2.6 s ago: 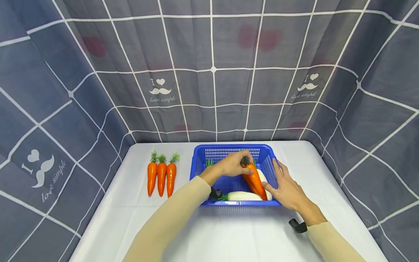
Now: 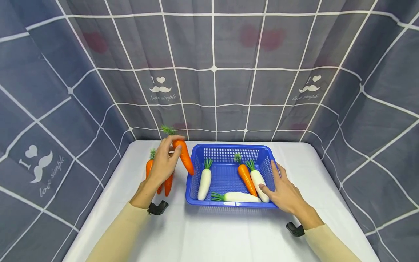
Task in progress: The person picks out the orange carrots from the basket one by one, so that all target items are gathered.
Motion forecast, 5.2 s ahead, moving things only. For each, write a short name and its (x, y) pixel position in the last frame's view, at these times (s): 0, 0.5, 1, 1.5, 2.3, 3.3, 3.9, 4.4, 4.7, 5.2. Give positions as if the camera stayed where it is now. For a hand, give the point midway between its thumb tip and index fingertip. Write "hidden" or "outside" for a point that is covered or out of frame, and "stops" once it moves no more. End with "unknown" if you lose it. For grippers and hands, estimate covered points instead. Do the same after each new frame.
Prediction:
orange carrot with green top: (185, 155) (154, 163) (139, 169) (135, 175) (139, 174) stops
left hand: (180, 142) (154, 145) (140, 151) (135, 160) (138, 160) (137, 164) (134, 163) (146, 153) (166, 150) (200, 150)

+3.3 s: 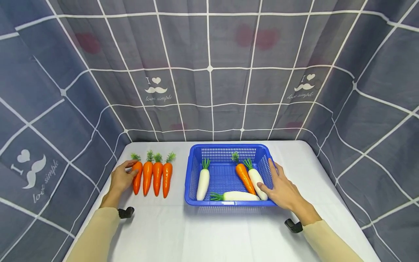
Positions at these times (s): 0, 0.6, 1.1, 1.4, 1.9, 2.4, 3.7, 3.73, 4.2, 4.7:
left hand: (133, 166) (130, 165) (143, 155) (164, 151) (198, 150) (230, 160) (245, 174) (246, 174) (247, 171) (246, 165)

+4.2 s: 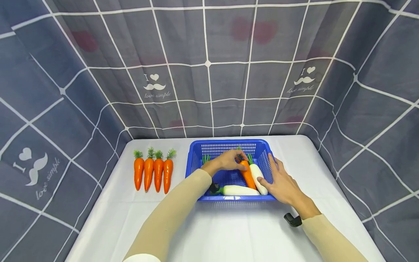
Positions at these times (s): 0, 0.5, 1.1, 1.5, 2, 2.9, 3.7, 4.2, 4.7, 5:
orange carrot with green top: (247, 175) (247, 170) (236, 154) (225, 150) (206, 154) (168, 157) (139, 169) (127, 174) stops
left hand: (246, 167) (245, 160) (234, 143) (224, 137) (204, 138) (165, 141) (132, 153) (122, 159) stops

